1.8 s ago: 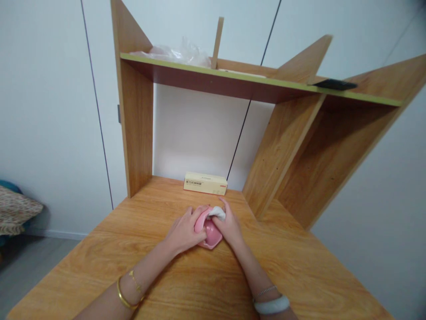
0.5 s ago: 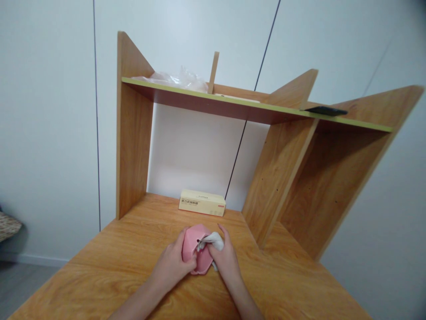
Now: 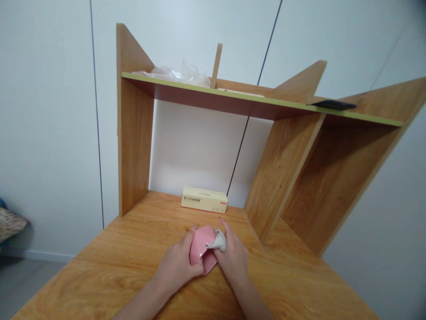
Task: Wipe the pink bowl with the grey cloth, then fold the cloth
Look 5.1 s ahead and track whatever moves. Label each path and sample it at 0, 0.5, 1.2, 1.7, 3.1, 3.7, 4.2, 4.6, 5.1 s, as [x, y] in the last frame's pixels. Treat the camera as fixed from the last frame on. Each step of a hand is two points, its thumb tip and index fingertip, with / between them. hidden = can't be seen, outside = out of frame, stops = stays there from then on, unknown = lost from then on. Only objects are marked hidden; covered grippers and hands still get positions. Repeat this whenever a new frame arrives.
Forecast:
pink bowl: [203, 248] [202, 240] [203, 247] [206, 234] [200, 232] [199, 245] [205, 232] [201, 238] [202, 246]
grey cloth: [218, 241] [219, 241] [219, 244] [218, 245] [211, 247] [216, 249] [216, 249] [213, 256] [215, 257]
left hand: [202, 260]/[199, 226] [205, 255]/[186, 217] [198, 261]/[200, 225] [205, 255]/[193, 224] [197, 245]/[188, 221] [192, 256]/[197, 224] [204, 251]/[187, 217] [200, 253]/[194, 228] [202, 258]/[198, 233]

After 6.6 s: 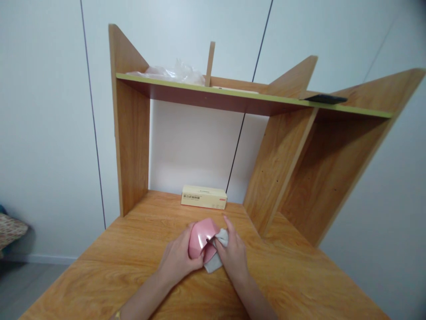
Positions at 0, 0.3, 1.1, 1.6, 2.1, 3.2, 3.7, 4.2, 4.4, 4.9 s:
pink bowl: [202, 239] [203, 241] [202, 229] [187, 227] [158, 209] [210, 225] [221, 226] [233, 227] [237, 228] [237, 228]
grey cloth: [216, 252] [216, 255] [210, 252] [211, 241] [187, 244] [192, 254] [192, 254] [192, 254] [192, 254] [199, 252]
left hand: [202, 253]/[198, 226] [204, 256]/[200, 225] [205, 251]/[196, 233] [192, 232]/[186, 230] [156, 214]/[157, 225] [199, 236]/[200, 230] [195, 237]/[198, 242] [182, 227]/[185, 224] [169, 219]/[173, 218] [158, 217]/[160, 211]
right hand: [216, 237]/[223, 216] [216, 239]/[221, 215] [216, 234]/[222, 218] [218, 230]/[224, 219] [200, 247]/[197, 234] [223, 227]/[221, 216] unknown

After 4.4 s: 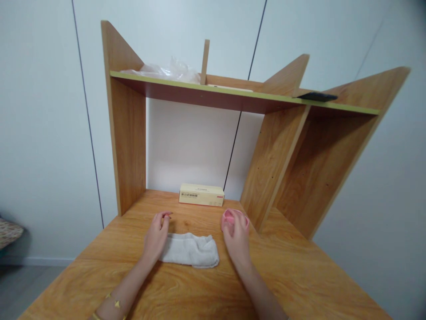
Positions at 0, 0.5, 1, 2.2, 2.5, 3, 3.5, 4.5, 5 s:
grey cloth: [188, 250] [197, 248] [240, 252] [254, 276] [257, 280] [261, 279] [224, 266] [250, 251] [251, 252]
left hand: [167, 216]/[171, 216] [155, 215]/[157, 209] [192, 247]/[200, 243] [206, 250]/[207, 248] [208, 253]/[212, 250] outside/[259, 297] [198, 255]/[206, 252] [197, 255]/[206, 253] [189, 243]/[196, 238]
right hand: [227, 224]/[227, 212] [183, 242]/[181, 238] [271, 249]/[274, 256] [298, 290]/[307, 300] [300, 294]/[313, 306] [294, 270]/[308, 285] [221, 238]/[223, 238] [267, 248]/[269, 251] [196, 240]/[186, 229]

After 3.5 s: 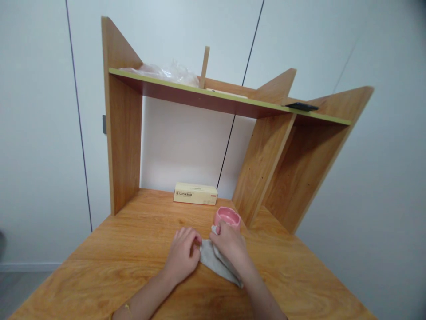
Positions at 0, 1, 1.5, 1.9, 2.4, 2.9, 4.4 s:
grey cloth: [218, 260] [242, 246] stops
left hand: [194, 251]/[201, 248] [192, 251]/[201, 249] [185, 241]/[191, 235] [181, 241]/[189, 229] [183, 244]/[190, 234] [182, 243]/[190, 234] [186, 241]/[190, 235]
right hand: [216, 234]/[217, 234] [257, 243]/[258, 246] [191, 237]/[182, 227] [193, 243]/[184, 226] [191, 246]/[183, 230] stops

